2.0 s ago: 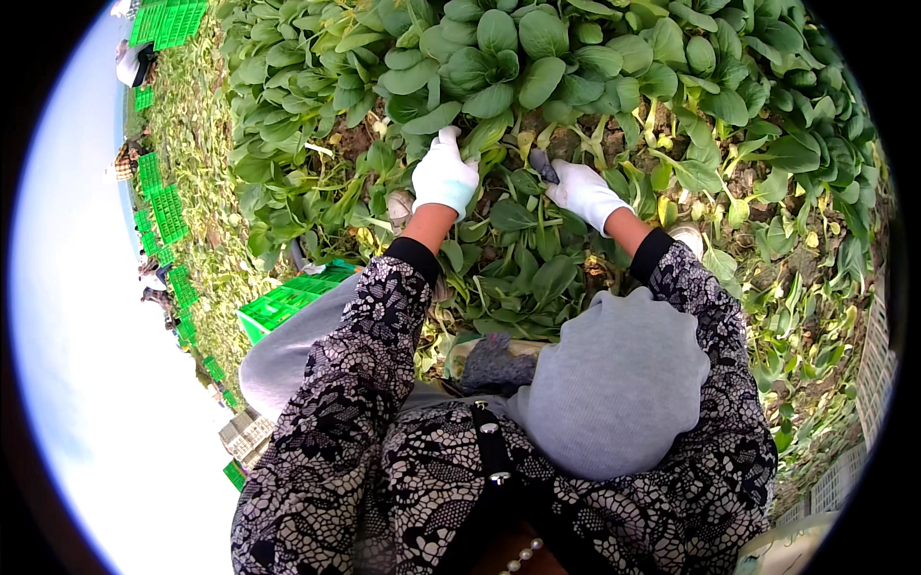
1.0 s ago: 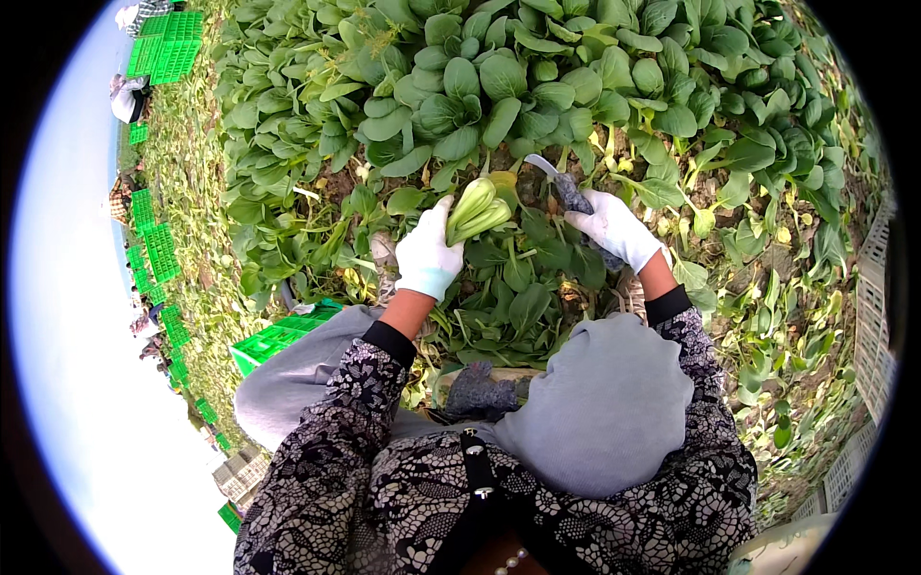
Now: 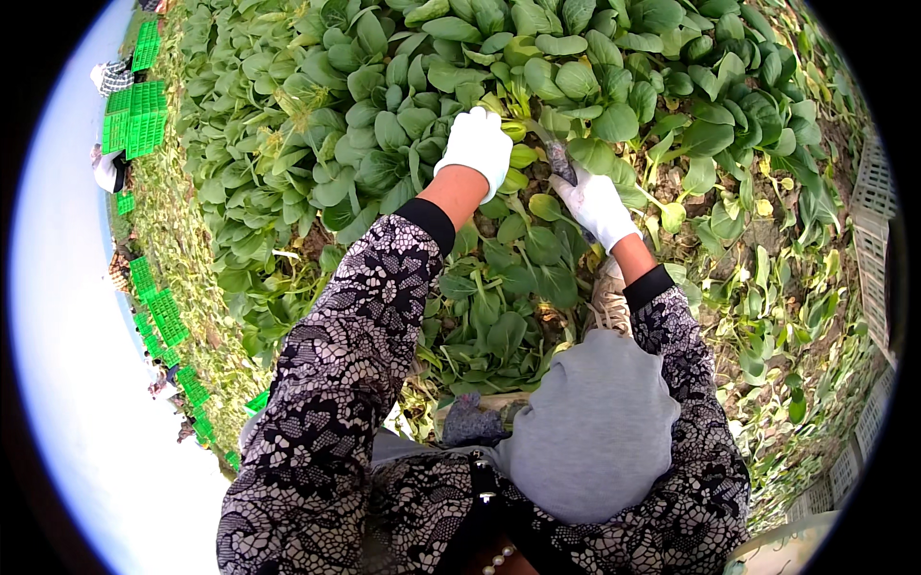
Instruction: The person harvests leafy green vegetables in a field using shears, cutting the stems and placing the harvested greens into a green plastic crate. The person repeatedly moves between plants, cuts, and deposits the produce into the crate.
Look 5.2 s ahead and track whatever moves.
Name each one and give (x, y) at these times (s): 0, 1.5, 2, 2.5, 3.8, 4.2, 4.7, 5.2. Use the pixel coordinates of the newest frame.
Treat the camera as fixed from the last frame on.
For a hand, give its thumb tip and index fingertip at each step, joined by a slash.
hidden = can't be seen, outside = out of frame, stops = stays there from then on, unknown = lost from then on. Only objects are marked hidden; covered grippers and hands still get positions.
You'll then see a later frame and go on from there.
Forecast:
curved knife with cloth-wrapped handle: (560, 161) (266, 367) (234, 262) (263, 226) (336, 249) (375, 262) (397, 270) (414, 270)
bunch of bok choy: (501, 126) (317, 413) (304, 335) (322, 313) (321, 437) (386, 418) (369, 424) (369, 424)
left hand: (488, 161)/(486, 149) (360, 382)/(313, 354) (334, 345)/(307, 292) (351, 329)/(309, 293) (322, 428)/(317, 416) (387, 410)/(388, 400) (368, 418)/(367, 405) (358, 369)/(352, 366)
right hand: (554, 180)/(570, 168) (293, 408)/(287, 338) (259, 279)/(241, 258) (290, 254)/(286, 238) (324, 261)/(338, 240) (364, 267)/(382, 255) (390, 276)/(408, 270) (408, 278)/(427, 274)

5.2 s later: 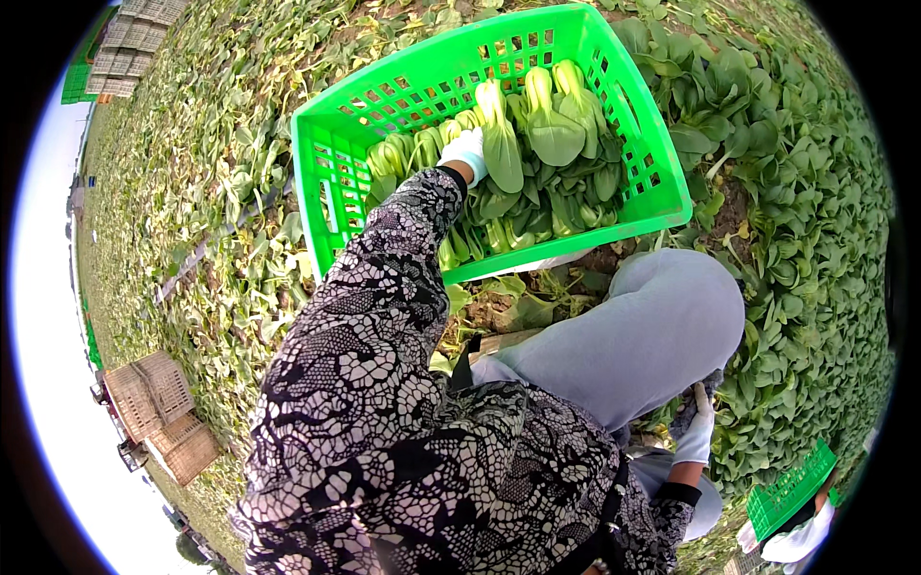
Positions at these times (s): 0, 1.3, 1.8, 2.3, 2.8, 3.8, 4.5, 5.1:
curved knife with cloth-wrapped handle: (705, 392) (652, 496) (669, 467) (669, 468) (670, 466) (668, 490) (668, 487) (671, 478)
left hand: (484, 158)/(478, 140) (714, 464)/(717, 457) (696, 484)/(694, 491) (709, 473)/(706, 480) (714, 465)/(713, 467) (708, 474)/(706, 472) (707, 471)/(707, 467) (711, 464)/(709, 468)
right hand: (701, 384)/(692, 385) (653, 493)/(648, 491) (669, 465)/(659, 463) (673, 466)/(663, 460) (671, 465)/(664, 461) (671, 487)/(662, 484) (671, 484)/(662, 480) (672, 479)/(662, 474)

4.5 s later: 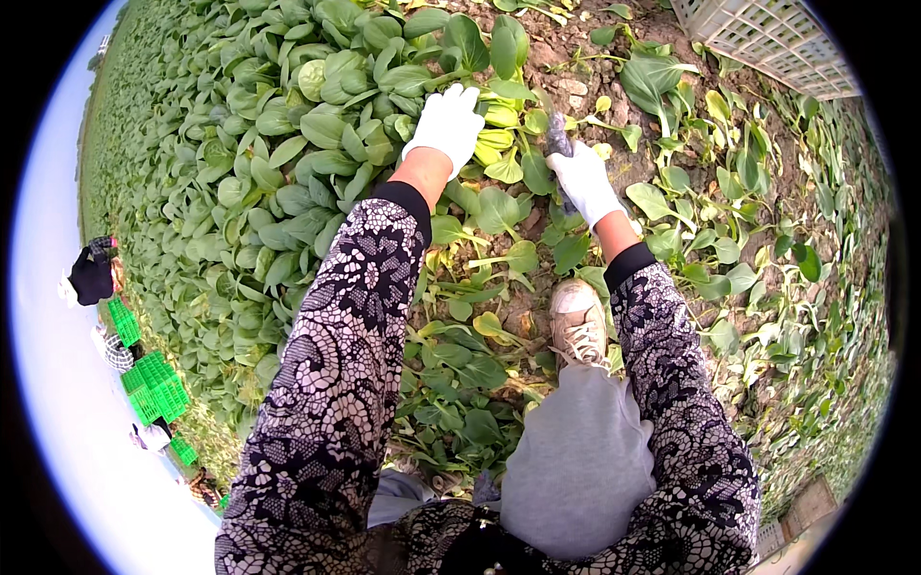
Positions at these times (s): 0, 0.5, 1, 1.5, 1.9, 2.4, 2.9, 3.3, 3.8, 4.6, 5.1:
curved knife with cloth-wrapped handle: (558, 139) (544, 155) (539, 157) (537, 152) (581, 200) (515, 249) (270, 547) (254, 484) (254, 464) (248, 476) (245, 472)
bunch of bok choy: (492, 129) (485, 121) (481, 120) (480, 119) (483, 141) (351, 378) (283, 547) (275, 513) (269, 499) (286, 515) (283, 505)
single bok choy leaf: hidden hidden hidden hidden hidden (449, 434) (349, 531) (321, 504) (227, 464) hidden hidden
left hand: (470, 129)/(469, 123) (456, 137)/(465, 113) (457, 144)/(465, 130) (462, 151)/(465, 147) (460, 175)/(464, 168) (357, 406)/(345, 400) (304, 521)/(282, 527) (296, 502)/(269, 506) (297, 491)/(279, 492) (310, 520)/(291, 507) (318, 503)/(281, 493)
right hand: (549, 158)/(559, 158) (542, 172)/(552, 170) (538, 179)/(550, 176) (534, 174)/(546, 176) (573, 226)/(579, 219) (486, 301)/(497, 256) (290, 560)/(275, 527) (282, 492)/(273, 477) (264, 469)/(258, 459) (257, 491)/(242, 459) (257, 484)/(241, 460)

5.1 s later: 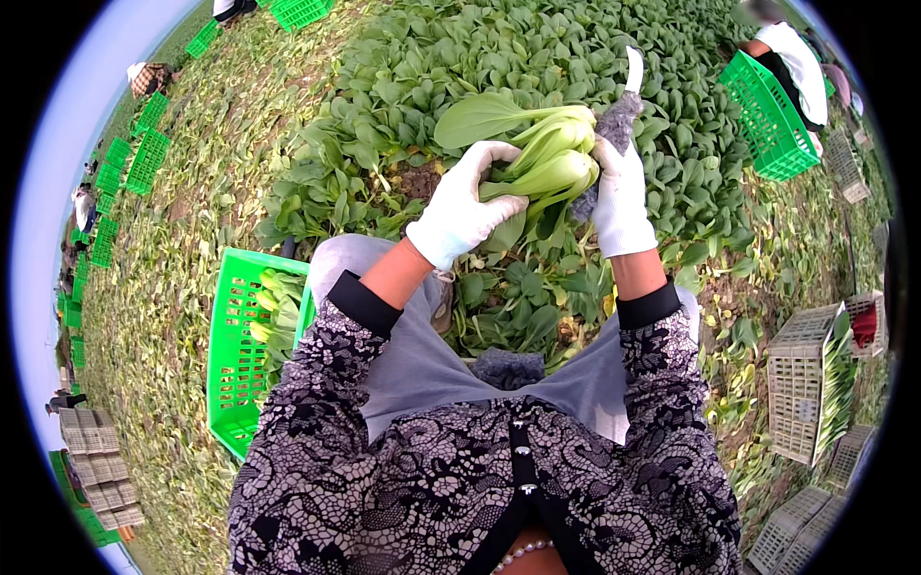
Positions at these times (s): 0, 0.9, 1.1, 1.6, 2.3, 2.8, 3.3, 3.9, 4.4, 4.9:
curved knife with cloth-wrapped handle: (616, 126) (582, 45) (476, 56) (533, 130) (562, 213) (585, 172) (605, 117) (587, 78) (639, 73) (749, 108)
bunch of bok choy: (544, 158) (516, 94) (364, 113) (287, 389) (294, 389) hidden hidden hidden hidden hidden
small stool with gray cloth padding: (508, 368) (508, 368) (508, 368) (508, 368) (508, 368) (508, 368) (513, 353) (533, 292) (583, 272) (583, 272)
left hand: (519, 208)/(511, 151) (538, 163)/(491, 87) (419, 159)/(381, 100) (292, 384)/(291, 364) (305, 356)/(311, 336) (576, 235)/(569, 198) (613, 159)/(609, 135) (600, 99)/(594, 93) (644, 102)/(644, 91) (678, 152)/(682, 134)
right hand: (593, 133)/(588, 114) (534, 63)/(516, 38) (444, 25)/(431, 17) (517, 132)/(513, 139) (552, 212)/(550, 216) (584, 181)/(560, 165) (529, 370)/(528, 367) (547, 309)/(544, 313) (597, 199)/(602, 185) (739, 119)/(739, 124)

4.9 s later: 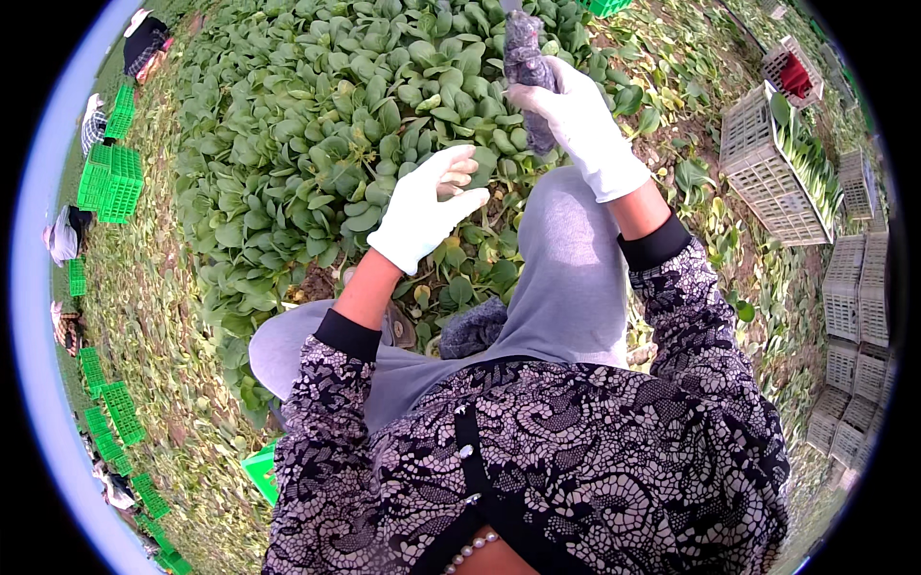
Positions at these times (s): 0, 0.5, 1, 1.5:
curved knife with cloth-wrapped handle: (527, 65) (583, 207) (576, 214) (584, 221)
left hand: (477, 195)/(470, 160) (569, 193)/(574, 184) (553, 183)/(548, 185) (547, 174)/(549, 170)
right hand: (520, 99)/(526, 94) (582, 218)/(589, 224) (575, 223)/(582, 232) (581, 229)/(586, 235)

